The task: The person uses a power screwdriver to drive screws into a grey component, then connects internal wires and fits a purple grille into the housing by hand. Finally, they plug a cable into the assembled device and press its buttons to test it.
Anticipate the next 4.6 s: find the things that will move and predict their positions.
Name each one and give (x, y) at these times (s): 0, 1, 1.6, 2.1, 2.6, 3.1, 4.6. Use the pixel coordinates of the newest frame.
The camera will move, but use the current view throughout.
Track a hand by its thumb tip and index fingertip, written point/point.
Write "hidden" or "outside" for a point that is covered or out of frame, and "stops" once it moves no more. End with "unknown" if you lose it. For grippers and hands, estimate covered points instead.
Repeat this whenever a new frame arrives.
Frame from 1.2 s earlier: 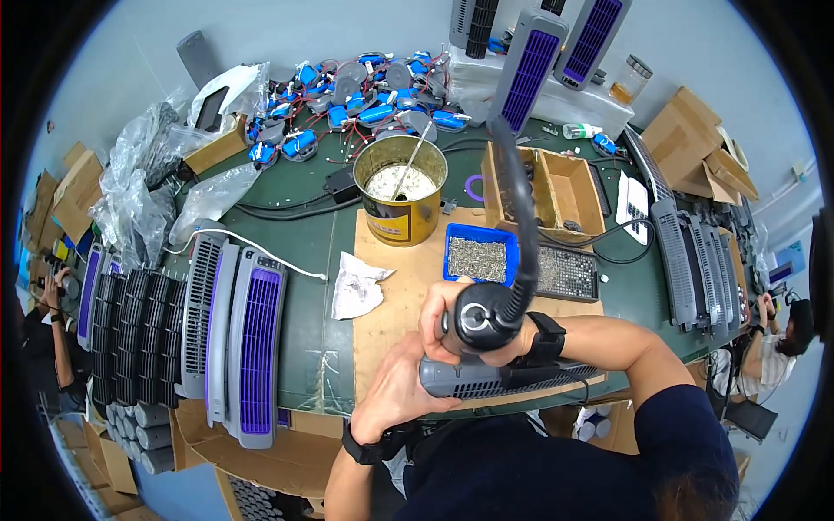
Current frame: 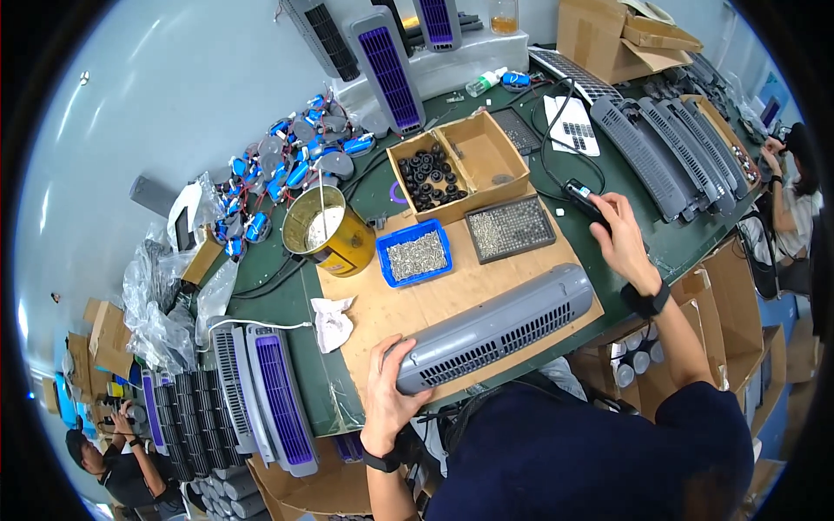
grey tower fan with purple grille: (498, 331) (476, 321) stops
left hand: (431, 387)/(412, 342) (360, 345)/(398, 338) stops
right hand: (592, 235)/(592, 199) (558, 264)/(549, 254) stops

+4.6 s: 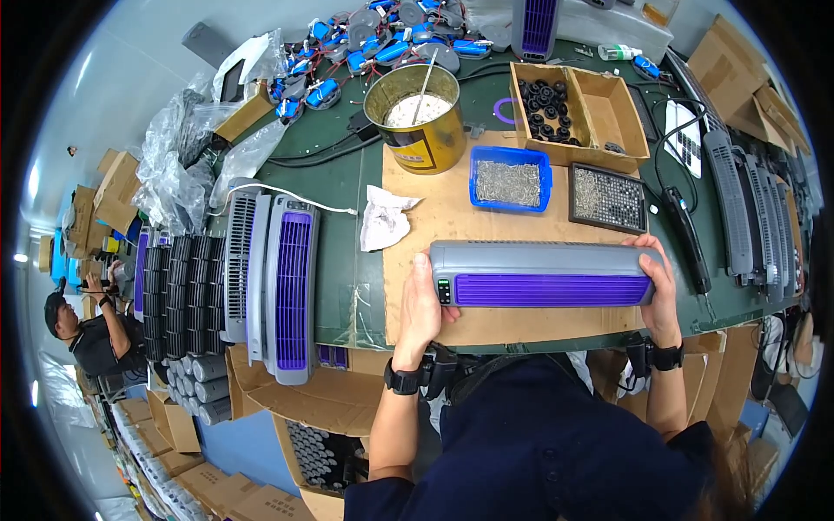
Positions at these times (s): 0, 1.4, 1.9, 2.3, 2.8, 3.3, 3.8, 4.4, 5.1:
grey tower fan with purple grille: (543, 274) (544, 274) (544, 275) (542, 272) (246, 356) (262, 336) (265, 337) (263, 323) (263, 323)
white charging cable: (276, 189) (276, 189) (276, 189) (276, 189) (276, 189) (265, 187) (251, 189) (254, 182) (254, 182)
left hand: (415, 254)/(454, 260) (415, 255)/(452, 258) (414, 255)/(455, 262) (420, 255)/(455, 260) (238, 390)/(222, 331) (285, 329)/(254, 311) (293, 326)/(260, 309) (296, 314)/(265, 304) (297, 314)/(266, 304)
right hand: (646, 255)/(637, 247) (645, 255)/(637, 243) (645, 256)/(637, 246) (642, 253)/(635, 242) (322, 234)/(324, 248) (329, 223)/(324, 221) (321, 243)/(321, 241) (321, 229)/(322, 221) (320, 225)/(329, 232)

